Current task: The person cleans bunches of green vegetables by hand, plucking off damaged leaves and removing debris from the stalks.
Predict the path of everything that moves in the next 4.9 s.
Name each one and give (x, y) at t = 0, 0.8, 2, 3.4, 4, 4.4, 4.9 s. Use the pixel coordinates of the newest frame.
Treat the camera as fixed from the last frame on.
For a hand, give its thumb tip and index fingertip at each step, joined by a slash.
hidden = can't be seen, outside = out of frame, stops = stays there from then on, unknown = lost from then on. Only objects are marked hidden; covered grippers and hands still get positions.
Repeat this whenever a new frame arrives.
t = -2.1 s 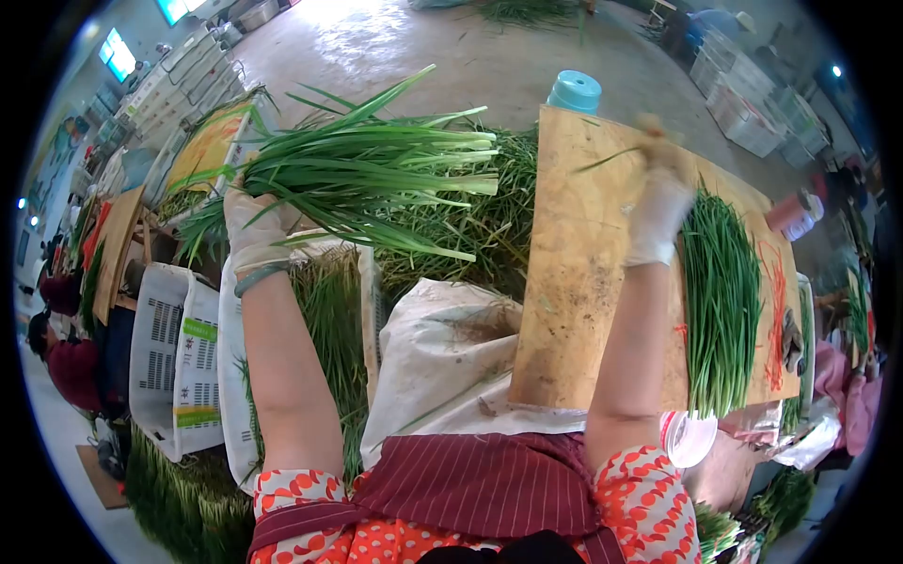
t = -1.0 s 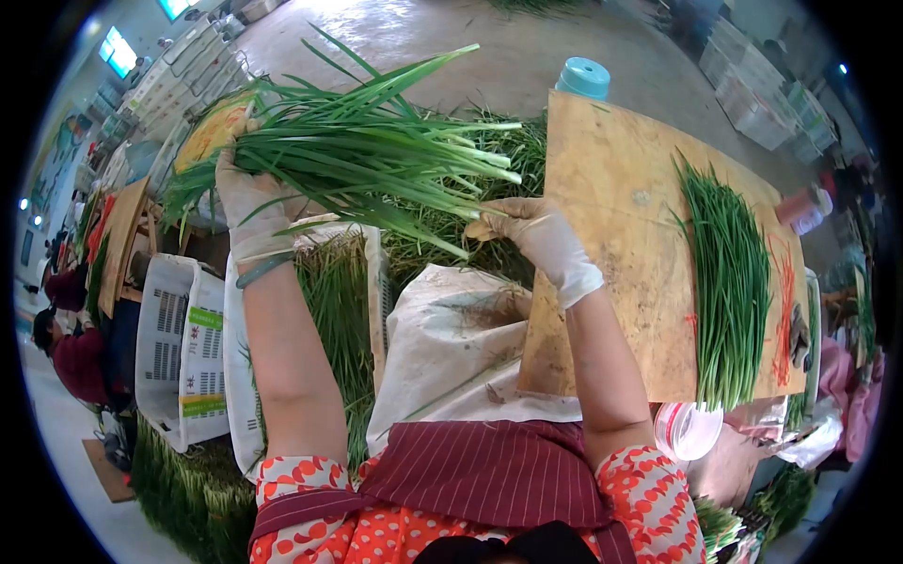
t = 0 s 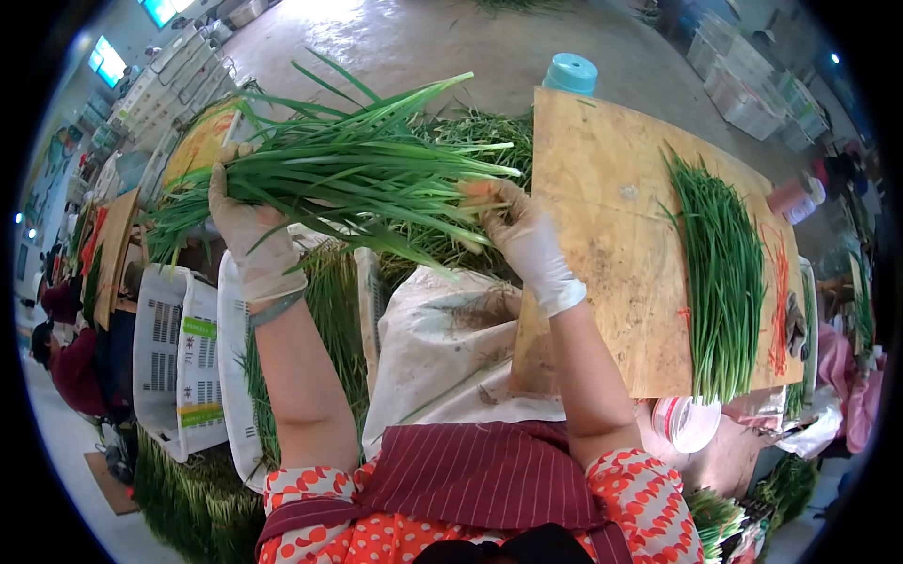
bunch of green garlic chives: (343, 172) (312, 187) (337, 192) (363, 192) (338, 197) (329, 207) (334, 203)
left hand: (215, 169)/(229, 150) (197, 211)/(203, 190) (209, 211)/(216, 190) (242, 211)/(247, 195) (226, 230)/(232, 212) (217, 231)/(217, 221) (220, 232)/(227, 214)
right hand: (480, 211)/(474, 186) (528, 185)/(527, 163) (475, 191)/(463, 178) (473, 187)/(459, 194) (658, 143)/(646, 124) (466, 194)/(455, 178) (461, 193)/(452, 204)

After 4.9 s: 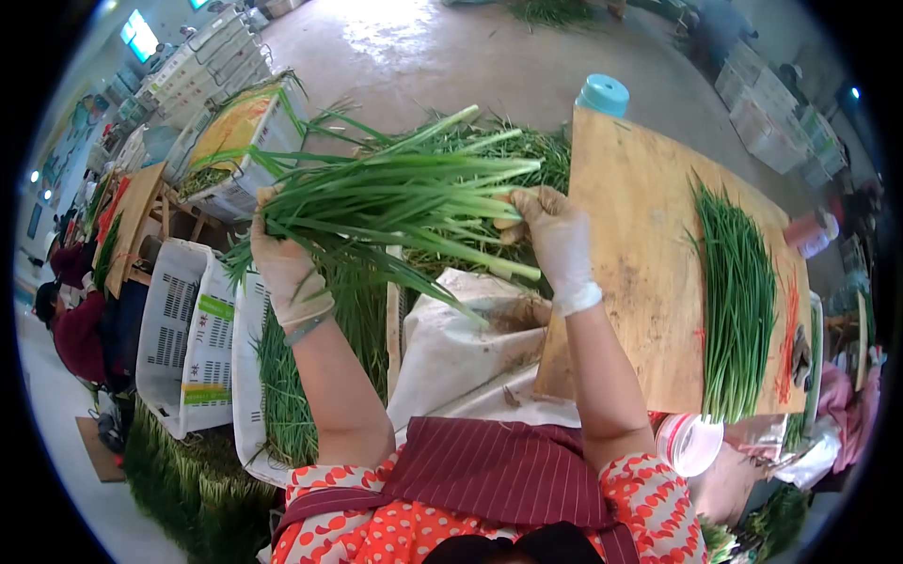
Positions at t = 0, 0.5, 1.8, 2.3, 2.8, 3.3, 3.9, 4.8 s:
bunch of green garlic chives: (384, 195) (384, 195) (404, 170) (387, 159) (406, 157) (408, 170) (410, 134) (576, 256)
left hand: (264, 208)/(274, 191) (258, 210)/(269, 190) (272, 167)/(285, 147) (293, 168)/(276, 149) (326, 145)/(299, 131) (295, 146)/(312, 136) (270, 95)/(292, 78) (512, 203)/(521, 197)
right hand: (516, 198)/(506, 207) (585, 188)/(584, 177) (480, 257)/(475, 259) (606, 233)/(607, 234) (439, 268)/(430, 268) (429, 333)/(421, 318) (624, 263)/(621, 247) (658, 263)/(667, 239)

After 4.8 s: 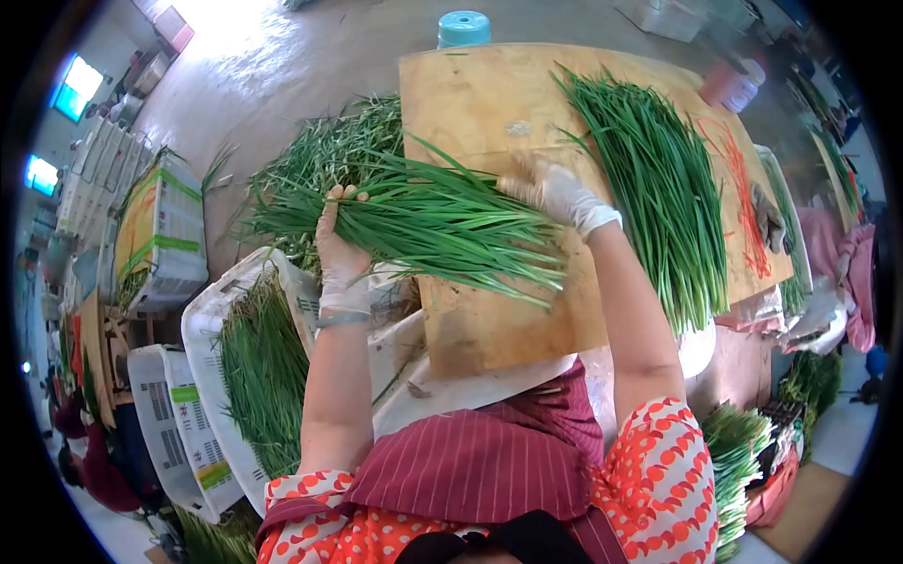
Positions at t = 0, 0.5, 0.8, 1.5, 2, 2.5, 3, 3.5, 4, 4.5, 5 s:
bunch of green garlic chives: (423, 219) (386, 194) (391, 144) (378, 85) (405, 70) (463, 185) (462, 222) (479, 222) stops
left hand: (328, 200)/(337, 189) (323, 156)/(338, 145) (258, 148)/(276, 142) (302, 223)/(313, 193) (324, 173)/(333, 161) (501, 218)/(523, 224) (474, 245)/(493, 236) (480, 244)/(495, 237) (468, 248)/(483, 242) (460, 252)/(480, 242) (472, 250)/(485, 241)
right hand: (511, 189)/(522, 154) (517, 256)/(523, 192) (515, 176)/(503, 138) (475, 66)/(463, 52) (511, 44)/(498, 31) (552, 243)/(555, 213) (511, 213)/(507, 192) (547, 271)/(550, 268) (526, 378)/(520, 370) (521, 307)/(524, 302) (523, 299)/(523, 301)

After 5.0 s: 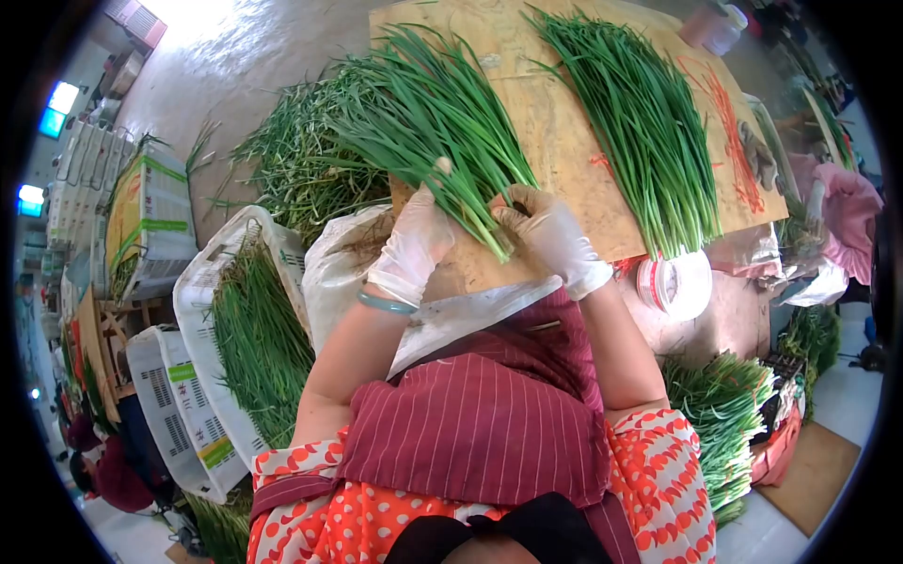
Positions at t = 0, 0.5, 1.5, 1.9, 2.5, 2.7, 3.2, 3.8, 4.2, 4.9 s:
bunch of green garlic chives: (440, 137) (443, 136) (439, 134) (437, 130) (431, 126) (434, 134) (439, 133) (441, 136) (440, 135) (422, 126)
left hand: (442, 164)/(455, 158) (453, 171)/(455, 162) (437, 164)/(458, 159) (437, 167)/(457, 161) (434, 166)/(458, 161) (433, 168)/(457, 163) (431, 168)/(453, 161) (425, 172)/(457, 167) (424, 169)/(457, 162) (429, 186)/(448, 191)
right hand: (497, 209)/(499, 213) (489, 207)/(497, 198) (482, 205)/(493, 201) (475, 212)/(465, 199) (472, 200)/(473, 191) (479, 170)/(482, 167) (477, 213)/(478, 205) (515, 191)/(527, 184) (439, 9)/outside (521, 179)/(526, 135)

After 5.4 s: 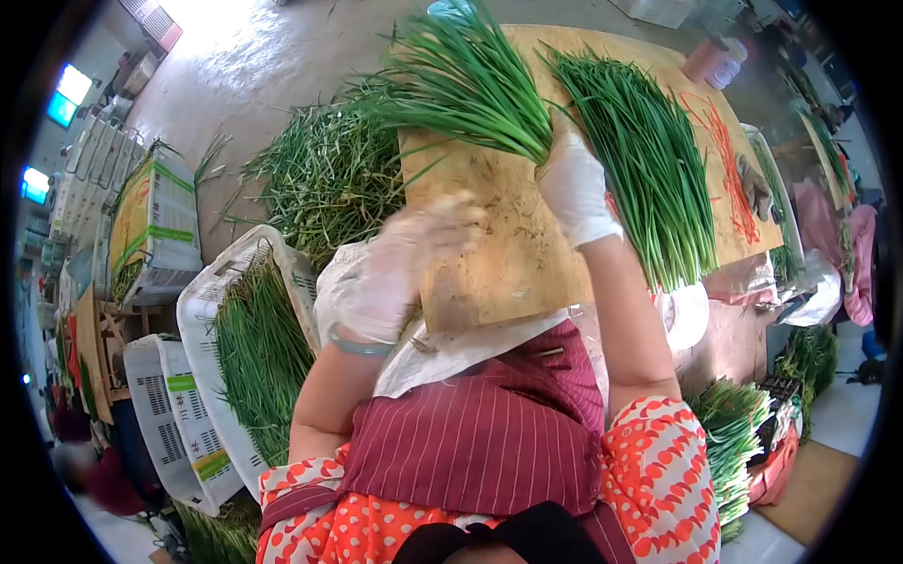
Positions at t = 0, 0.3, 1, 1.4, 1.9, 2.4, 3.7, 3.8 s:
bunch of green garlic chives: (468, 96) (470, 157) (472, 164) (477, 161) (478, 158) (477, 157) (454, 161) (450, 154)
left hand: (436, 197)/(456, 194) (488, 214)/(506, 213) (474, 220)/(494, 214) (488, 231)/(498, 229) (486, 236)/(496, 232) (485, 237)/(497, 231) (468, 235)/(484, 228) (457, 234)/(472, 229)
right hand: (554, 155)/(559, 117) (520, 229)/(536, 191) (561, 221)/(596, 190) (566, 229)/(566, 220) (576, 200)/(575, 195) (561, 205)/(560, 198) (513, 227)/(537, 187) (519, 228)/(542, 185)

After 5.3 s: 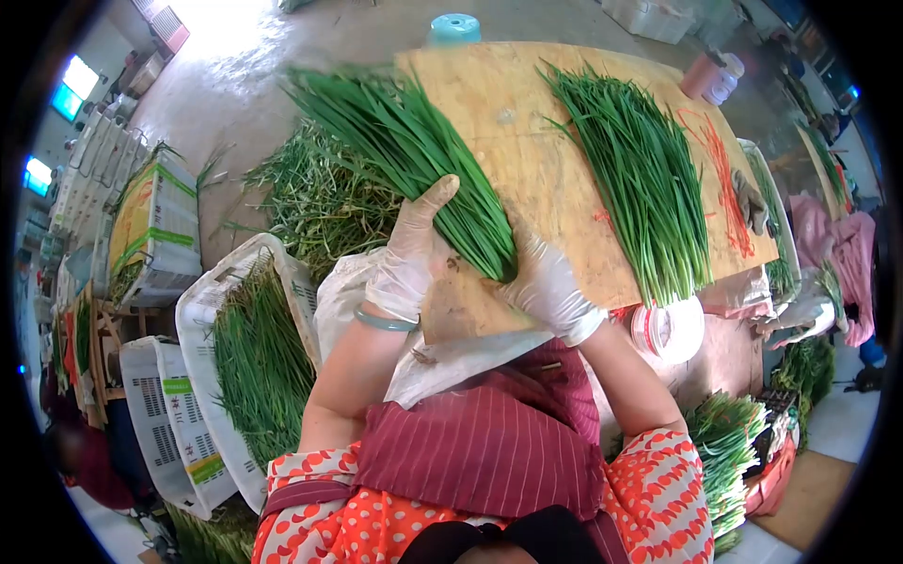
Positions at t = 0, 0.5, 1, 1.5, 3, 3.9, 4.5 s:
bunch of green garlic chives: (423, 162) (496, 94) (467, 146) (436, 189) (354, 185) stops
left hand: (456, 178)/(459, 161) (511, 175)/(496, 144) (457, 181)/(483, 173) (473, 261)/(486, 251) (399, 329)/(413, 289) (387, 331)/(408, 300) (387, 321)/(406, 291)
right hand: (489, 282)/(507, 203) (465, 216)/(501, 152) (516, 250)/(548, 187) (472, 297)/(494, 234) (418, 180)/(387, 158) (418, 125)/(420, 133) (395, 157)/(391, 140)

